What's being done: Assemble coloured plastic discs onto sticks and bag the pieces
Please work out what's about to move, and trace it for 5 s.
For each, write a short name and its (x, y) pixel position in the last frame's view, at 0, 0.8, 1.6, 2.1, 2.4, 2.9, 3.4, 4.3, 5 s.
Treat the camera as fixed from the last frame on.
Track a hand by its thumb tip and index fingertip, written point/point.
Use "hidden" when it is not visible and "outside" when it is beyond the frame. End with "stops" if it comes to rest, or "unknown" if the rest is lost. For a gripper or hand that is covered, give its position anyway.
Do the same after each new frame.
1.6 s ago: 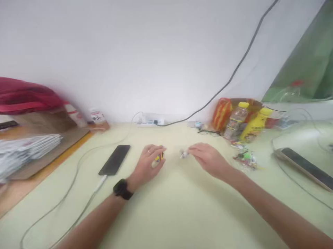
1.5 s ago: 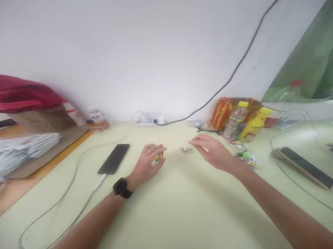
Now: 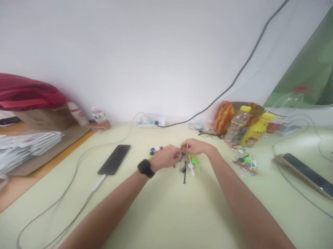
red plastic stick: (177, 150) (173, 138) (179, 152) stops
red plastic disc: (176, 150) (172, 139) (169, 150) stops
blue plastic stick: (182, 156) (186, 164) (178, 146) (177, 137) (177, 140) (181, 145) hidden hidden (181, 151)
blue plastic disc: (185, 157) (185, 157) (183, 147) (177, 137) (176, 139) (177, 142) (176, 150) (174, 150) (173, 150)
left hand: (179, 157)/(179, 160) (175, 146)/(172, 145) (175, 141)/(175, 144) (180, 143)/(180, 138) (179, 142)/(179, 139) (179, 146)/(177, 145) (178, 152)/(178, 152) (174, 152)/(176, 153) (170, 151)/(174, 149)
right hand: (186, 151)/(181, 152) (174, 142)/(174, 142) (180, 151)/(184, 148) (174, 141)/(176, 134) (178, 141)/(176, 138) (176, 143)/(174, 142) (179, 150)/(180, 147) (177, 153)/(176, 150) (184, 169)/(183, 168)

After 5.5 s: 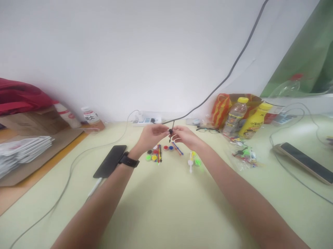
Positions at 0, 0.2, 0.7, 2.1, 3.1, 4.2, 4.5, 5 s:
black plastic stick: (172, 131) (171, 132) (171, 137) (180, 152) stops
black plastic disc: (171, 131) (170, 133) (169, 136) (165, 151) stops
white plastic stick: (190, 164) (190, 164) (190, 164) (177, 134) hidden (178, 150) stops
white plastic disc: (190, 163) (190, 163) (190, 163) (176, 135) hidden (171, 151) stops
yellow plastic stick: (193, 155) (193, 155) (193, 155) (193, 155) (193, 155) (191, 152) (200, 142) (172, 133)
yellow plastic disc: (193, 154) (193, 154) (193, 154) (193, 154) hidden (193, 151) (200, 141) (171, 132)
left hand: (172, 134)/(170, 130) (171, 132)/(169, 131) (169, 139)/(171, 136) (173, 135)/(174, 136) (178, 159)/(176, 159) (175, 147)/(177, 142) (176, 144)/(178, 141) (174, 138)/(174, 137)
right hand: (170, 133)/(172, 133) (171, 134)/(170, 133) (170, 136)/(170, 136) (178, 138)/(178, 136) (176, 145)/(179, 142) (197, 156)/(193, 155) (200, 144)/(199, 144) (171, 137)/(171, 135)

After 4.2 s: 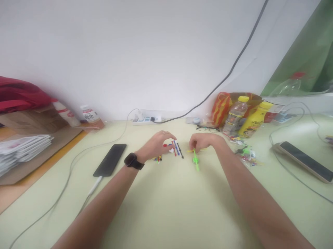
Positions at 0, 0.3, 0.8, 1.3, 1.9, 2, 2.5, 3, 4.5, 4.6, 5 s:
black plastic stick: (180, 150) (180, 150) (180, 150) (180, 150) (180, 150) (180, 150) (180, 150) (180, 150) (176, 154) stops
yellow plastic stick: (191, 151) (201, 140) (172, 131) (182, 144) (185, 150) (185, 150) (185, 150) (185, 150) (179, 159) (177, 158) (176, 158)
yellow plastic disc: (194, 150) (200, 140) (171, 131) (168, 143) (165, 156) stops
green plastic stick: (197, 162) (197, 162) (197, 162) (197, 162) (195, 161) (191, 160) (175, 133) (180, 138) (175, 153) stops
green plastic disc: (195, 160) (195, 160) (195, 160) (195, 160) (195, 161) (193, 159) (174, 135) hidden (171, 155) stops
left hand: (175, 146)/(177, 141) (176, 143)/(178, 139) (174, 137)/(174, 136) (172, 164)/(169, 162) (169, 155)/(171, 150) (171, 151)/(171, 147) (177, 139)/(177, 135) (176, 149)/(171, 150) (169, 157)/(167, 150) (170, 158)/(170, 151) (160, 151)/(160, 139)
right hand: (197, 155)/(193, 153) (200, 143)/(199, 143) (172, 135)/(172, 133) (184, 146)/(181, 144) (199, 167)/(196, 160) (197, 164)/(195, 159) (177, 137)/(177, 136) (179, 140)/(175, 139) (175, 149)/(172, 146) stops

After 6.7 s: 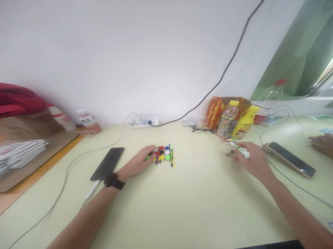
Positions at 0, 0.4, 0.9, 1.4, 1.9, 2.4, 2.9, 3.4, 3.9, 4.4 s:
clear plastic bag: (237, 154) (236, 157) (219, 157) (222, 133) (201, 122) hidden hidden hidden hidden hidden
green plastic stick: hidden hidden hidden hidden (200, 148) (198, 147) (186, 135) (194, 145) (194, 146) (195, 148)
green plastic disc: hidden hidden hidden (207, 151) (207, 151) (198, 148) (185, 135) (183, 142) (181, 149) (181, 149)
black plastic stick: hidden hidden hidden (202, 155) (202, 155) (202, 155) (202, 155) (202, 155) (197, 147) (191, 136)
black plastic disc: hidden hidden hidden (201, 155) (201, 155) (201, 155) (201, 155) (201, 155) (198, 147) (190, 136)
left hand: (156, 155)/(159, 148) (156, 155)/(158, 145) (155, 151)/(156, 139) (156, 151)/(158, 141) (180, 156)/(184, 151) (186, 138)/(185, 137) (186, 137)/(188, 135) (187, 150)/(186, 151) (184, 142)/(185, 140) (192, 139)/(190, 137)
right hand: (234, 149)/(235, 146) (237, 158)/(237, 153) (231, 153)/(227, 146) (235, 119)/(227, 122) (206, 125)/(204, 124) (200, 149)/(198, 148) (184, 138)/(186, 139) (194, 146)/(192, 144) (196, 153)/(196, 149) (188, 138)/(190, 135)

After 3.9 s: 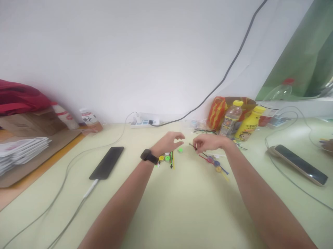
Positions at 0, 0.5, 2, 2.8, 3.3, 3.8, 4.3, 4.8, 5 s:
black plastic stick: (197, 149) (190, 137) (198, 151) stops
black plastic disc: (198, 149) (190, 137) (187, 150) stops
white plastic stick: (214, 157) (214, 157) (203, 136) (184, 139) (185, 136) (198, 144) hidden hidden hidden
white plastic disc: (216, 157) (216, 157) (204, 139) (183, 137) (184, 136) (183, 146) (182, 155) (179, 154) (179, 154)
red plastic stick: (208, 159) (208, 159) (208, 159) (208, 159) (208, 159) (208, 159) (207, 160) (201, 149) (204, 149)
red plastic disc: (210, 160) (210, 160) (210, 160) (210, 160) (210, 160) (210, 160) (210, 161) (202, 151) (205, 151)
left hand: (184, 143)/(186, 141) (192, 140)/(190, 138) (193, 143)/(193, 139) (187, 140)/(185, 139) (188, 142)/(187, 141) (190, 162)/(187, 158) (184, 158)/(185, 154) (177, 143)/(187, 143) (181, 146)/(190, 147)
right hand: (196, 155)/(196, 151) (188, 139)/(191, 136) (199, 137)/(203, 137) (185, 140)/(184, 137) (186, 140)/(187, 138) (196, 146)/(198, 144) (214, 164)/(211, 160) (203, 157)/(206, 153) (206, 155)/(209, 150)

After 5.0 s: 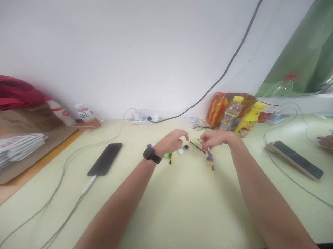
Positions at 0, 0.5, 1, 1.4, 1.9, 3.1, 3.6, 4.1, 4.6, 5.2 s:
red plastic stick: (203, 145) (197, 135) (185, 134) (184, 135) (190, 139) hidden (199, 158) stops
red plastic disc: (204, 147) (199, 137) (185, 131) (185, 130) hidden (183, 150) stops
yellow plastic stick with disc: (211, 165) (211, 165) (211, 165) (211, 165) (211, 165) (211, 165) (221, 175) (204, 144) (204, 142) (185, 128)
blue plastic stick with disc: (210, 158) (210, 158) (210, 158) (210, 158) (210, 158) (210, 158) (220, 170) (209, 149) (213, 156) (213, 156)
left hand: (180, 142)/(190, 143) (184, 148)/(187, 144) (189, 132)/(187, 132) (188, 133)/(186, 132) (189, 149)/(188, 147) (211, 163)/(213, 159) (223, 174)/(219, 171) (209, 142)/(209, 148) (207, 138)/(203, 145) (188, 126)/(184, 127)
right hand: (205, 152)/(208, 147) (197, 144)/(201, 137) (184, 137)/(184, 130) (187, 134)/(184, 129) (189, 139)/(188, 137) (197, 144)/(198, 143) (197, 143)/(199, 142) (201, 140)/(202, 143) (201, 133)/(201, 136) (182, 128)/(184, 129)

